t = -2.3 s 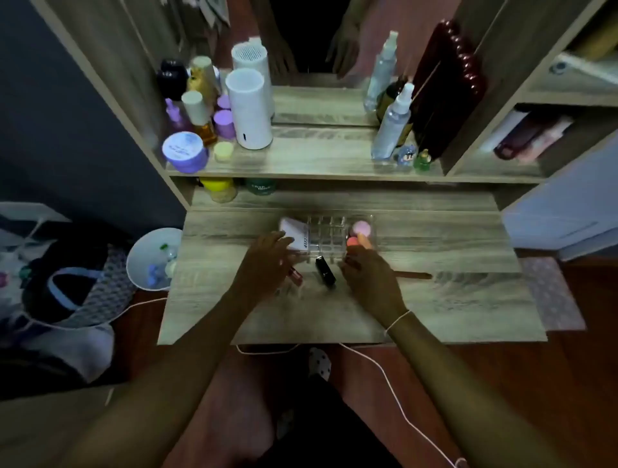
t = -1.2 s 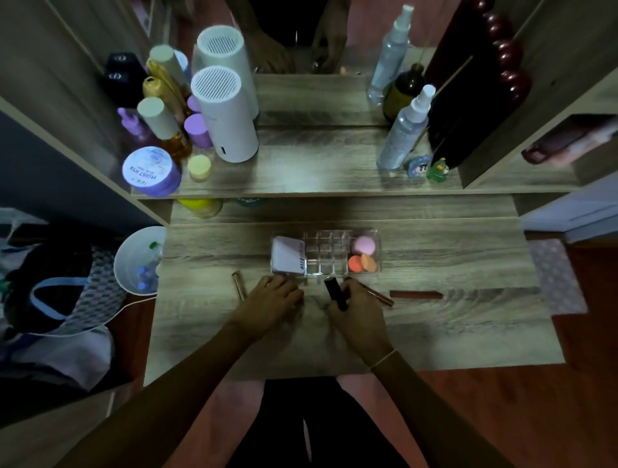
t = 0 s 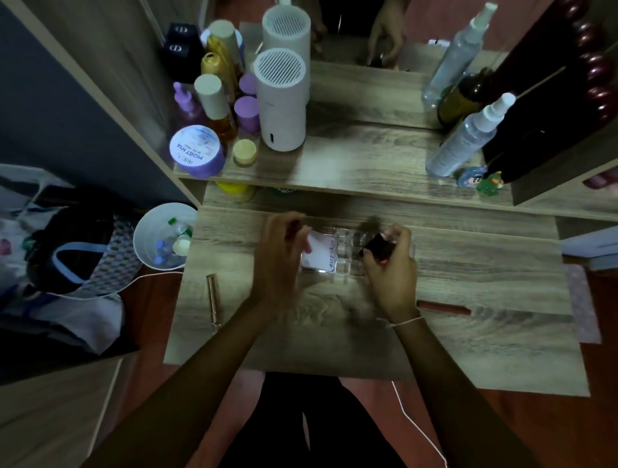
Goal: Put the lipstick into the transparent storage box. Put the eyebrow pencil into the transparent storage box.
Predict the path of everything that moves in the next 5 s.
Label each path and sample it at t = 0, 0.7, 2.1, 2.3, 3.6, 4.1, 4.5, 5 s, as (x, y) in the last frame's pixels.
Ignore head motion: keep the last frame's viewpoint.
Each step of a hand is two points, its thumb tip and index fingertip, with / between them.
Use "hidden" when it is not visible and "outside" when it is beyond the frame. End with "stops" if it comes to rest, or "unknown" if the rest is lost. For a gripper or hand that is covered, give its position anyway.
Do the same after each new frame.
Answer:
black lipstick: (378, 247) (367, 232) (362, 235) stops
pink-red lipstick: (301, 234) (347, 219) (347, 230) stops
gold eyebrow pencil: (213, 300) (213, 300) (213, 300) (213, 300) (213, 300) (256, 302) (258, 301) (307, 277)
glossy dark brown eyebrow pencil: (387, 292) (387, 292) (387, 292) hidden hidden (386, 285) (378, 290) (369, 275)
left hand: (305, 229)/(302, 217) (353, 228)/(354, 212) (348, 243)/(350, 212) (347, 243)/(346, 212) (318, 272)/(313, 243) (273, 293)/(251, 272) (266, 296)/(254, 284) (312, 259)/(304, 221)
right hand: (365, 251)/(383, 232) (367, 245)/(363, 228) (364, 245)/(363, 224) (364, 246)/(362, 224) (394, 273)/(394, 257) (397, 320)/(402, 307) (386, 312)/(395, 298) (369, 295)/(375, 277)

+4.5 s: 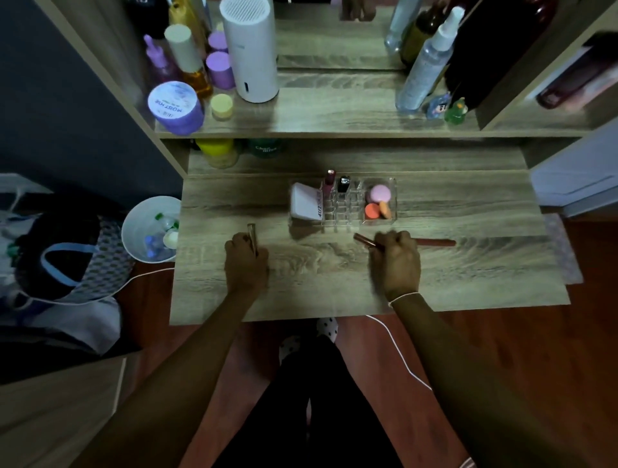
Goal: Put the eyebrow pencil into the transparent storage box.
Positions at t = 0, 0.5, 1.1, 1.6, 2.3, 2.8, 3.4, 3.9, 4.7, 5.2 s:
gold eyebrow pencil: (253, 240) (294, 183) (325, 162) (335, 164) (329, 189) (336, 185) (332, 191) stops
glossy dark brown eyebrow pencil: (368, 241) (358, 222) (391, 174) (399, 151) (400, 165) (370, 165) (362, 177) stops
reddish-brown eyebrow pencil: (433, 242) (433, 242) (433, 242) (433, 242) (433, 242) hidden hidden hidden (425, 235) (413, 246)
left hand: (261, 251)/(248, 242) (300, 199)/(287, 161) (323, 178)/(310, 144) (333, 186)/(319, 151) (328, 203)/(327, 190) (335, 196)/(330, 187) (336, 198)/(328, 183) (339, 206)/(322, 182) (379, 272)/(385, 247) (363, 268)/(365, 243)
right hand: (377, 250)/(384, 238) (358, 230)/(361, 213) (390, 183)/(384, 166) (390, 154)/(385, 148) (382, 171)/(388, 167) (362, 176)/(364, 170) (361, 188)/(360, 179) (361, 188)/(361, 175) (426, 257)/(428, 240) (414, 259)/(412, 250)

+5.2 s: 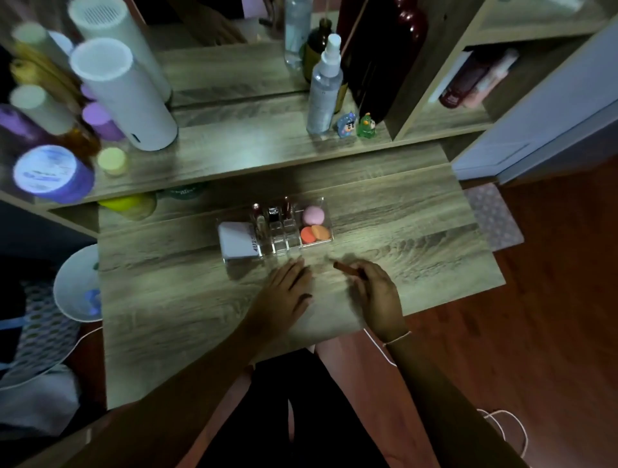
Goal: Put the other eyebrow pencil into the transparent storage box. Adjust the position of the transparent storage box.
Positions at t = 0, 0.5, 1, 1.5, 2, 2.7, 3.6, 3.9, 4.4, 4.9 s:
reddish-brown eyebrow pencil: (349, 269) (310, 247) (294, 219) (284, 224) (278, 229) (282, 228) (281, 229) (276, 224) stops
left hand: (309, 296)/(307, 269) (277, 292)/(275, 266) (246, 277)/(239, 250) (242, 274)/(230, 244) (241, 277)/(225, 246) (243, 277)/(228, 246) (247, 273)/(233, 242) (245, 241)/(240, 216) (257, 232)/(250, 201) (256, 243)/(249, 211)
right hand: (356, 277)/(353, 268) (310, 255)/(300, 233) (282, 227)/(281, 226) (277, 229)/(279, 223) (276, 237)/(275, 226) (281, 235)/(279, 222) (278, 236)/(280, 232) (310, 208)/(309, 199) (287, 215)/(284, 190) (274, 223)/(268, 207)

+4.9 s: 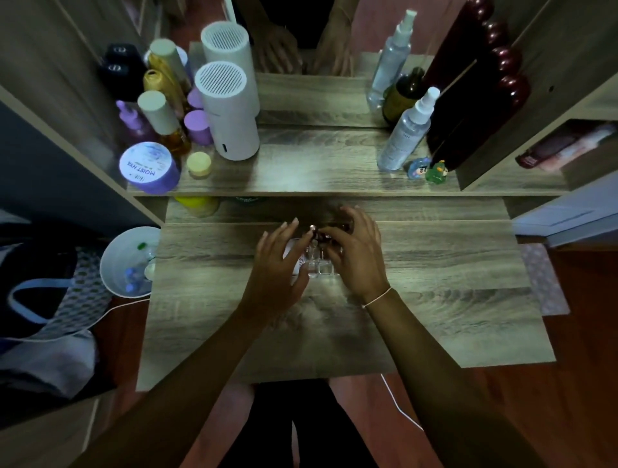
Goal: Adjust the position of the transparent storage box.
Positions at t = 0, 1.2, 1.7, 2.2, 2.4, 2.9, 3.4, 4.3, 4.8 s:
transparent storage box: (320, 258) (320, 258) (320, 258) (320, 258) (320, 258) (324, 255) (325, 255) (336, 253) (362, 252)
left hand: (307, 263)/(308, 231) (306, 268)/(310, 235) (306, 269)/(312, 234) (299, 277)/(259, 234) (297, 286)/(255, 244) (300, 278)/(272, 250) (300, 280)/(269, 250) (313, 274)/(285, 249) (338, 274)/(315, 249)
right hand: (327, 247)/(324, 231) (330, 249)/(331, 236) (334, 252)/(336, 237) (347, 283)/(391, 249) (342, 291)/(387, 254) (348, 280)/(380, 256) (347, 276)/(379, 256) (359, 272)/(389, 249) (387, 273)/(415, 250)

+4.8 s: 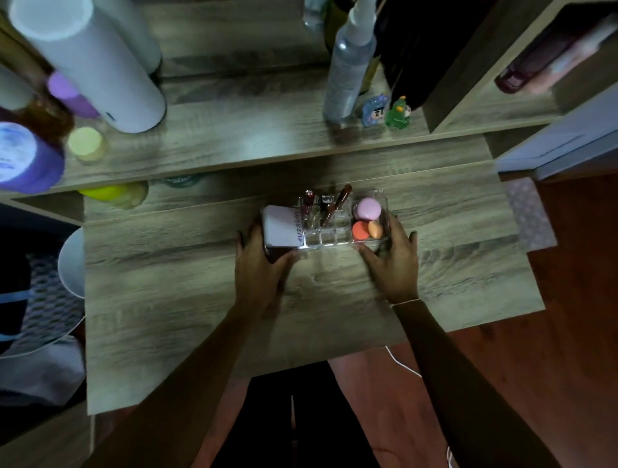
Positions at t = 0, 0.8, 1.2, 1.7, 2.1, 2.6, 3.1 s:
transparent storage box: (324, 223) (386, 217) (411, 212) (426, 204) (429, 202) stops
left hand: (300, 252)/(271, 227) (357, 243)/(322, 216) (382, 240)/(346, 211) (393, 233)/(367, 203) (393, 230)/(368, 203) (397, 228)/(369, 202) (398, 236)/(364, 205)
right hand: (356, 242)/(386, 212) (416, 238)/(444, 209) (441, 234)/(468, 205) (457, 225)/(485, 195) (461, 221)/(492, 191) (461, 220)/(494, 194) (462, 235)/(490, 223)

